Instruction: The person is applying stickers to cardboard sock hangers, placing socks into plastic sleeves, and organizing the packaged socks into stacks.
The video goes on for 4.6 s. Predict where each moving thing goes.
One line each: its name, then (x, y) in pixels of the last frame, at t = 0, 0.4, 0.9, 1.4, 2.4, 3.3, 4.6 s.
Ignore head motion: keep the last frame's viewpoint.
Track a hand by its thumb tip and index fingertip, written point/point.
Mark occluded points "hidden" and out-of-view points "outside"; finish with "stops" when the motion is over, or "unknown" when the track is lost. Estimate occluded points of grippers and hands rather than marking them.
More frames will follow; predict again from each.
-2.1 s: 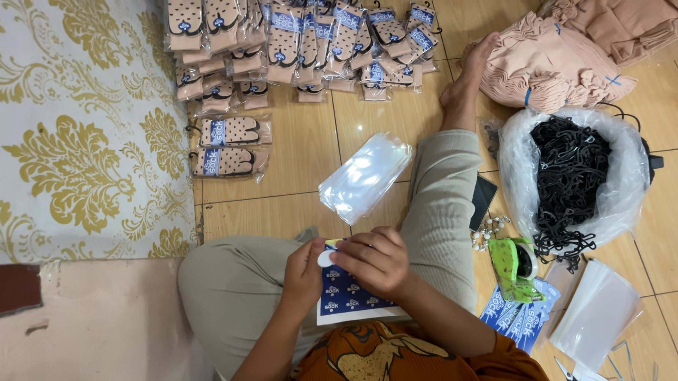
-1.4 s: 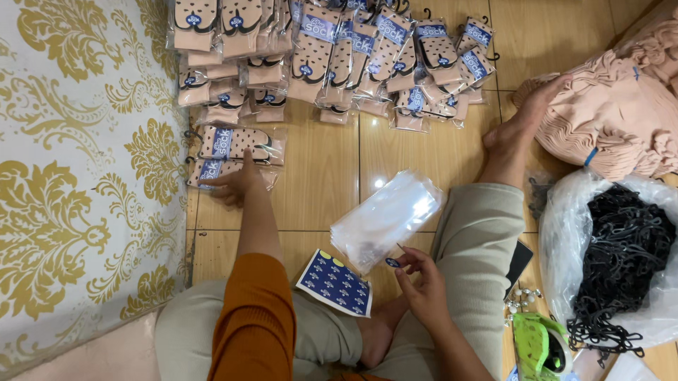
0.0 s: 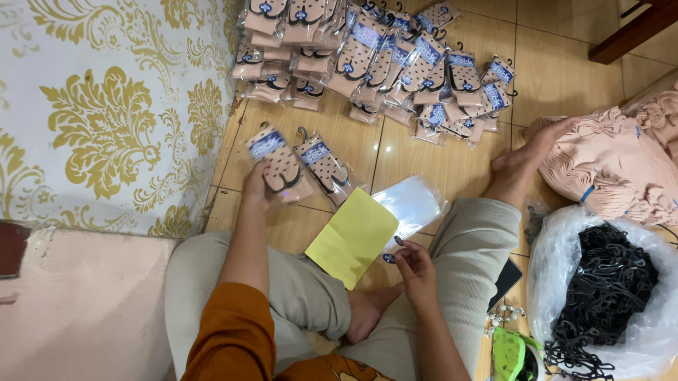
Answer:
packaged pair of dotted beige socks: (280, 165) (338, 160) (389, 163) (385, 167) hidden hidden hidden
packaged pair of dotted beige socks: (328, 170) (311, 154) (357, 148) (353, 153) (394, 210) (323, 189) (328, 159)
left hand: (272, 159)/(272, 162) (332, 159)/(325, 162) (380, 170)/(365, 171) (378, 178)/(363, 180) (399, 208)/(364, 165) (329, 178)/(296, 147) (321, 140)/(303, 137)
right hand: (396, 256)/(400, 242) (403, 258)/(410, 244) (398, 208)/(410, 173) (380, 206)/(415, 169) (415, 253)/(408, 248) (364, 200)/(388, 173) (344, 155)/(357, 147)

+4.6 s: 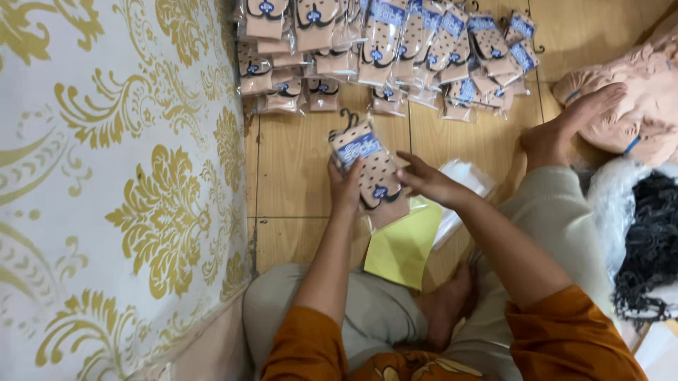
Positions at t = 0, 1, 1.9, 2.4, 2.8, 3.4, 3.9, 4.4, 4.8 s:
packaged pair of dotted beige socks: (370, 171) (299, 3) stops
packaged pair of dotted beige socks: hidden hidden outside outside (421, 10) stops
thick bunch of packaged dotted socks: hidden hidden hidden hidden hidden (593, 14) outside (560, 12) (506, 15)
left hand: (364, 156)/(336, 151) (354, 119)/(343, 104) (353, 139)/(341, 125) (355, 138)/(346, 117) stops
right hand: (395, 170)/(399, 152) outside outside outside (493, 30)/(514, 14) (588, 22)/(594, 18) outside (553, 26)/(565, 2) (494, 26)/(510, 18)

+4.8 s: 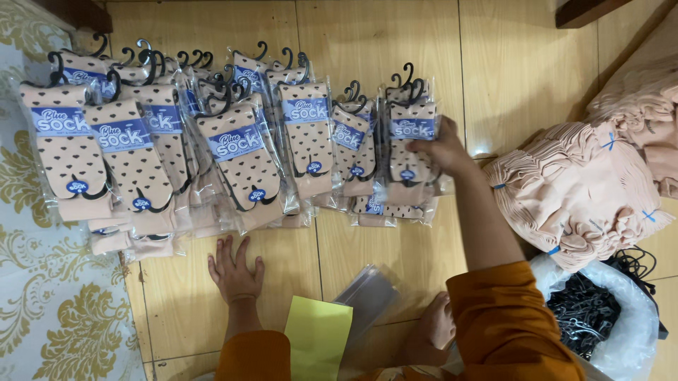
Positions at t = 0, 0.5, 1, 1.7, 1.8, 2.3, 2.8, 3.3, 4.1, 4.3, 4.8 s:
thick bunch of packaged dotted socks: (411, 146) (398, 227) (436, 170) (325, 160) (160, 204) outside outside stops
bunch of packaged dotted socks: hidden hidden hidden hidden hidden (355, 211) (434, 153) (408, 166) (294, 137) (114, 140) (58, 144)
left hand: (259, 257)/(246, 239) (260, 256)/(249, 236) (261, 256)/(249, 236) (253, 260)/(239, 241) (226, 259)/(218, 255) (85, 221)/(50, 191) (287, 218)/(297, 199) (289, 206)/(295, 169) (108, 187)/(64, 151) (52, 206)/outside (52, 125)/outside
right hand: (399, 154)/(428, 122) (407, 251)/(396, 218) (446, 167)/(435, 164) (359, 168)/(368, 136) (201, 164)/(214, 125) (218, 168)/(217, 124) (425, 149)/(437, 147) (398, 164)/(439, 137) (305, 136)/(333, 95) (131, 136)/(194, 84) (70, 149)/(126, 94)

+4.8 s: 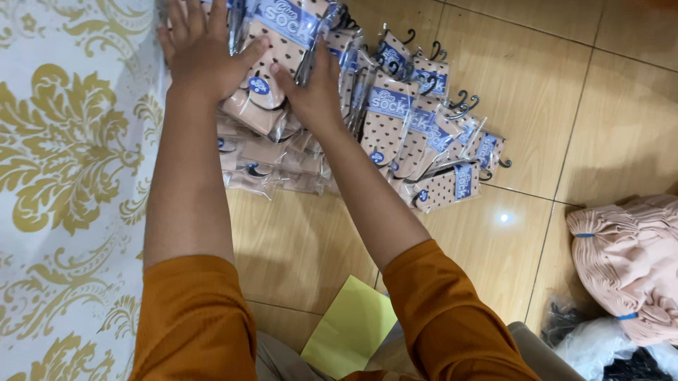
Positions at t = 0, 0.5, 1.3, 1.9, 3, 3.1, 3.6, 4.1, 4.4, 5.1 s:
bunch of packaged dotted socks: (278, 55) (300, 65) stops
small bunch of packaged dotted socks: (445, 187) (449, 189) (506, 165) (569, 126) (400, 143) (399, 138) (390, 121) (391, 120) (396, 131) (408, 93)
bunch of packaged socks with ice-cream print: hidden hidden (428, 150) (428, 150) (439, 147) (481, 147) (470, 152) (483, 117) (461, 105) (440, 140)
left hand: (268, 40)/outside (349, 127)/(329, 72) (394, 177)/(407, 153) (393, 191)/(412, 156) (392, 158)/(367, 106) (393, 154)/(366, 103) (387, 133)/(357, 84) (388, 133)/(357, 82) (390, 145)/(367, 90) (401, 101)/(394, 52)
right hand: (274, 65)/(322, 36) (438, 185)/(444, 187) (512, 165)/(531, 167) (548, 128)/(612, 136) (447, 136)/(457, 142) (492, 139)/(493, 142) (477, 145)/(478, 142) (488, 115)/(497, 107) (459, 98)/(480, 77) (444, 134)/(451, 125)

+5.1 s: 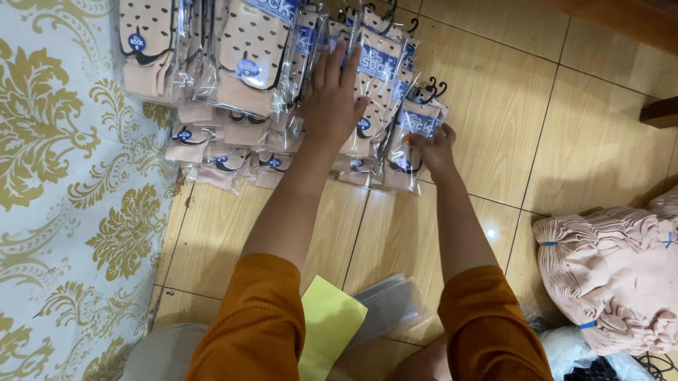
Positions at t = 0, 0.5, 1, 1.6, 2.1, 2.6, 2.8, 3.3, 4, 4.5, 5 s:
partly used blue sticker sheet with yellow back: (328, 326) (328, 326) (328, 326) (328, 326) (320, 334) (317, 327) (289, 302) (233, 328) outside outside outside
stack of clear plastic sleeves: (388, 307) (388, 307) (388, 307) (388, 307) (388, 307) (379, 289) (357, 303) (361, 330) outside outside outside
bunch of packaged socks with ice-cream print: (412, 143) (348, 97) (315, 66) hidden hidden (320, 94) (320, 94) hidden hidden hidden hidden
left hand: (368, 99)/(358, 48) (300, 81)/(314, 46) (286, 78)/(263, 29) (280, 271)/(267, 249) (303, 335)/(304, 292) (304, 318)/(300, 285) (287, 295)/(278, 273) (236, 325)/(220, 303) outside outside outside
right hand: (414, 136)/(423, 127) (363, 79)/(384, 80) (320, 35)/(358, 17) (376, 274)/(399, 256) (377, 324)/(398, 321) (358, 314)/(380, 321) (359, 316)/(371, 307) (363, 353)/(376, 343) outside outside outside

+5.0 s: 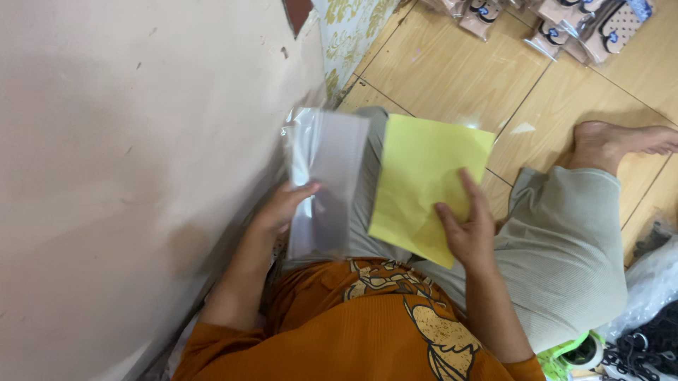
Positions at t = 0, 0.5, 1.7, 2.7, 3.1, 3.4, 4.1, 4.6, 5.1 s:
partly used blue sticker sheet with yellow back: (431, 188) (601, 276) (490, 210) (570, 311) (527, 275) (513, 271) (505, 263) stops
stack of clear plastic sleeves: (321, 186) (327, 173) hidden hidden hidden hidden hidden hidden hidden
full blue sticker sheet: hidden hidden outside (521, 349) (412, 295) (406, 291) stops
bunch of blue cardboard sock labels: (523, 377) (523, 377) (523, 377) (523, 377) (521, 370) (531, 373) (526, 367) (536, 368) (533, 367)
left hand: (323, 186)/(322, 184) (300, 176)/(307, 166) (450, 199)/(453, 175) (545, 281)/(574, 278) (492, 273)/(507, 218) (480, 266)/(493, 219) (476, 261)/(488, 216) (475, 259)/(488, 213) (470, 258)/(483, 213)
right hand: (439, 205)/(464, 168) (593, 297)/(635, 299) outside (585, 296)/(587, 274) (508, 375)/outside (538, 354)/outside (513, 345)/(520, 380) (520, 349)/outside (516, 341)/outside

